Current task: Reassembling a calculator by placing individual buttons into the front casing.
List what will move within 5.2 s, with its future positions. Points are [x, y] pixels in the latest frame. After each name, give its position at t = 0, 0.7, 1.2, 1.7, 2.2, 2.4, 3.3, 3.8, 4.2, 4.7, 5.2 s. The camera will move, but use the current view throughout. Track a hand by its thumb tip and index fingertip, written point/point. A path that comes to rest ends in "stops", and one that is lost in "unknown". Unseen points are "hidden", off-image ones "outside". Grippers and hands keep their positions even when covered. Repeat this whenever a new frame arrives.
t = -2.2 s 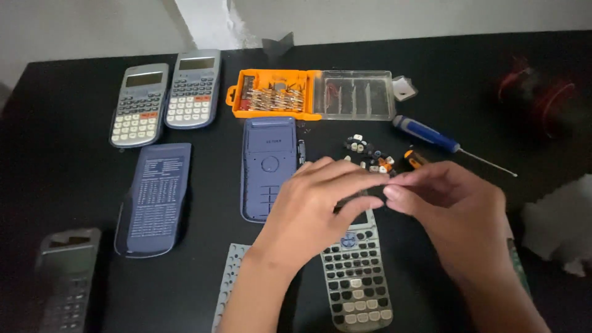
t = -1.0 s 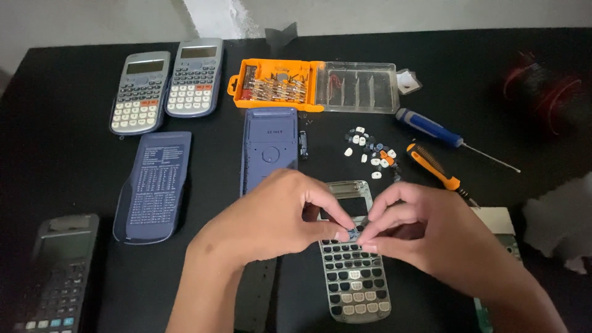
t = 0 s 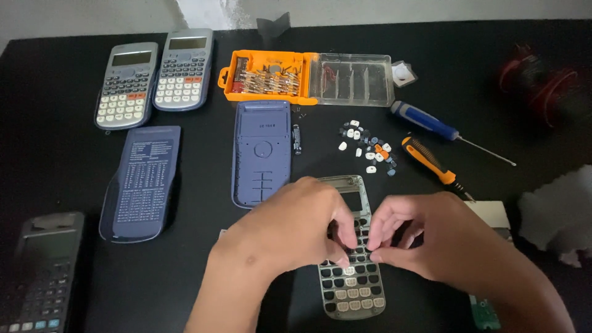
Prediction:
small black calculator button: [361, 249] [357, 248] [357, 249] hidden hidden hidden hidden hidden hidden hidden [352, 236]
left hand: [343, 267]/[353, 252] [338, 248]/[353, 241] [331, 248]/[353, 248] [330, 247]/[352, 246] [329, 249]/[352, 245] [322, 249]/[352, 245] [324, 244]/[349, 252] [320, 244]/[347, 254] [333, 249]/[349, 254] [333, 229]/[355, 244] [344, 232]/[354, 239]
right hand: [372, 261]/[369, 248] [366, 260]/[378, 254] [365, 262]/[374, 253] [378, 258]/[370, 252] [378, 257]/[370, 256] [381, 259]/[364, 256] [370, 265]/[355, 266] [373, 250]/[361, 252] [373, 250]/[359, 247] [379, 229]/[359, 227] [351, 249]/[356, 246]

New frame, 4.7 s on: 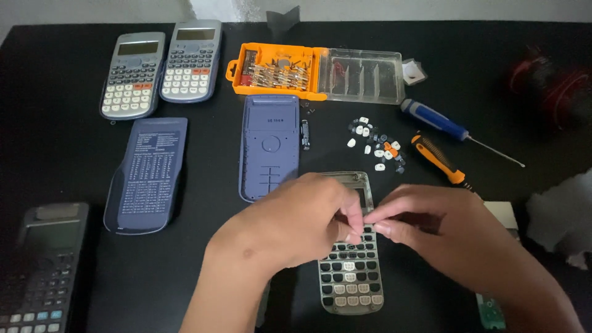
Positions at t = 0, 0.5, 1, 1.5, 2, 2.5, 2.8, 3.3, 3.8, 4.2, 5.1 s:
small black calculator button: hidden [355, 234] [357, 230] [371, 213] [374, 219] [370, 230] [366, 240] [363, 241] [360, 236] [359, 237] hidden
left hand: [337, 226]/[359, 242] [349, 229]/[358, 237] [337, 244]/[348, 251] [336, 250]/[345, 253] [336, 251]/[342, 248] [338, 252]/[342, 253] [343, 255]/[342, 248] [339, 252]/[341, 249] [341, 249]/[343, 247] [345, 246]/[344, 244] [333, 194]/[344, 200]
right hand: [382, 228]/[362, 225] [354, 247]/[359, 244] [361, 236]/[360, 229] [375, 221]/[369, 212] [386, 227]/[368, 218] [378, 235]/[367, 229] [372, 245]/[364, 239] [369, 247]/[363, 245] [366, 242]/[365, 238] [363, 244]/[362, 243] [400, 184]/[402, 164]

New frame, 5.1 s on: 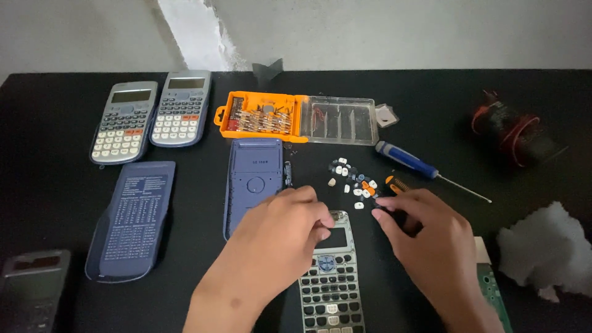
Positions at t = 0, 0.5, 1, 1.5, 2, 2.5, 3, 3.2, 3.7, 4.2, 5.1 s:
small dark calculator button: [377, 207] [372, 200] [351, 276] [354, 273] [354, 267] [353, 273] hidden hidden hidden hidden hidden
small dark calculator button: hidden hidden hidden hidden hidden hidden hidden hidden [365, 198] [382, 218] [354, 263]
left hand: [314, 229]/[325, 234] [319, 231]/[326, 234] [318, 246]/[325, 243] [319, 245]/[327, 241] [316, 244]/[328, 238] [316, 245]/[328, 238] [312, 240]/[327, 234] [314, 240]/[327, 235] [310, 238]/[325, 238] [307, 236]/[326, 236] [302, 235]/[322, 236]
right hand: [378, 217]/[379, 198] [373, 205]/[376, 204] [353, 276]/[348, 280] [358, 279]/[350, 279] [357, 273]/[354, 274] [352, 281]/[358, 277] [382, 214]/[377, 194] [373, 210]/[359, 190] [372, 211]/[368, 193] [376, 229]/[377, 209] [358, 266]/[352, 253]

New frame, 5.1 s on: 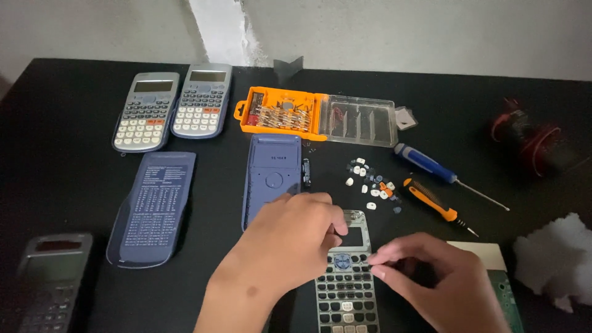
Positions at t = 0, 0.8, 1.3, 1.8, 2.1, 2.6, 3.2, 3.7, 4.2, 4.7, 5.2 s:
left hand: [321, 235]/[341, 237] [324, 237]/[343, 235] [320, 234]/[340, 236] [319, 233]/[337, 237] [320, 233]/[340, 236] [321, 229]/[340, 236] [339, 238]/[341, 231] [334, 234]/[338, 230] [336, 232]/[336, 228] stops
right hand: [375, 269]/[369, 255] [378, 274]/[377, 257] [367, 273]/[370, 263] [372, 272]/[371, 257] [368, 263]/[372, 257] [372, 256]/[382, 251] [375, 179]/[348, 162] [371, 182]/[346, 170] [359, 165]/[347, 165] [357, 164]/[348, 159] [358, 165]/[351, 159]

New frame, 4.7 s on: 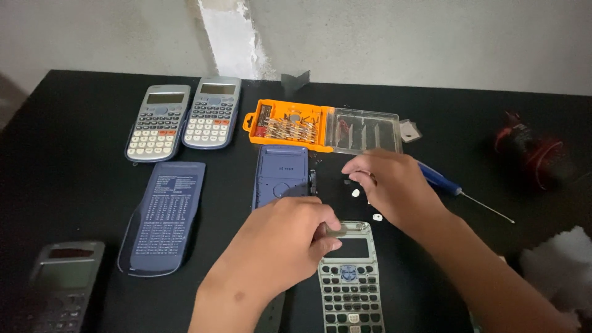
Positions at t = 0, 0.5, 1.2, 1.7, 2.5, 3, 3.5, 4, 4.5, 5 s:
small black calculator button: [349, 174] [349, 174] [365, 192] [375, 204] [389, 232] [397, 246] [394, 257] [386, 271] [382, 250] [363, 271]
left hand: [334, 242]/[334, 237] [334, 239]/[335, 237] [364, 217]/[353, 220] [366, 209]/[366, 212] [351, 220]/[357, 223] [344, 227]/[356, 231] [385, 286]/[383, 272] [386, 290]/[378, 270] [351, 246]/[366, 246] [320, 276]/[331, 270]
right hand: [355, 175]/[346, 170] [356, 176]/[349, 170] [376, 189]/[379, 179] [388, 202]/[392, 191] [390, 218]/[400, 205] [406, 253]/[420, 246] [397, 267]/[411, 250] [390, 285]/[402, 257] [386, 260]/[393, 245] [369, 281]/[370, 262]

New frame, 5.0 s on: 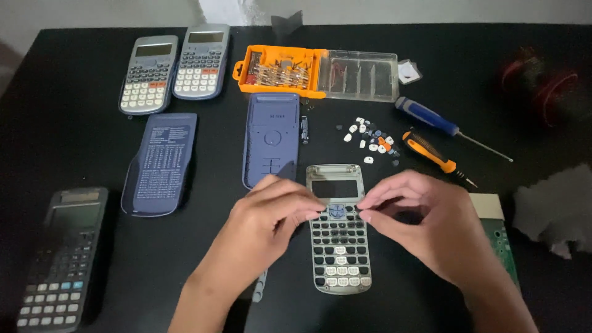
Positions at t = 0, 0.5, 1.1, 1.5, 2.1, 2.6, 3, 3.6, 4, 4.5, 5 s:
left hand: [314, 213]/[324, 207] [310, 223]/[321, 222] [311, 221]/[319, 212] [318, 231]/[319, 220] [319, 231]/[318, 222] [321, 230]/[320, 218] [320, 236]/[317, 226] [323, 235]/[312, 226] [330, 220]/[327, 207] [347, 159]/[367, 142] [367, 162]/[389, 156]
right hand: [363, 219]/[365, 202] [358, 223]/[353, 211] [358, 224]/[351, 212] [357, 223]/[351, 211] [357, 223]/[350, 208] [361, 216]/[358, 199] [351, 219]/[354, 205] [358, 203]/[357, 195] [408, 162]/[400, 140] [400, 168]/[395, 144] [399, 172]/[403, 145]

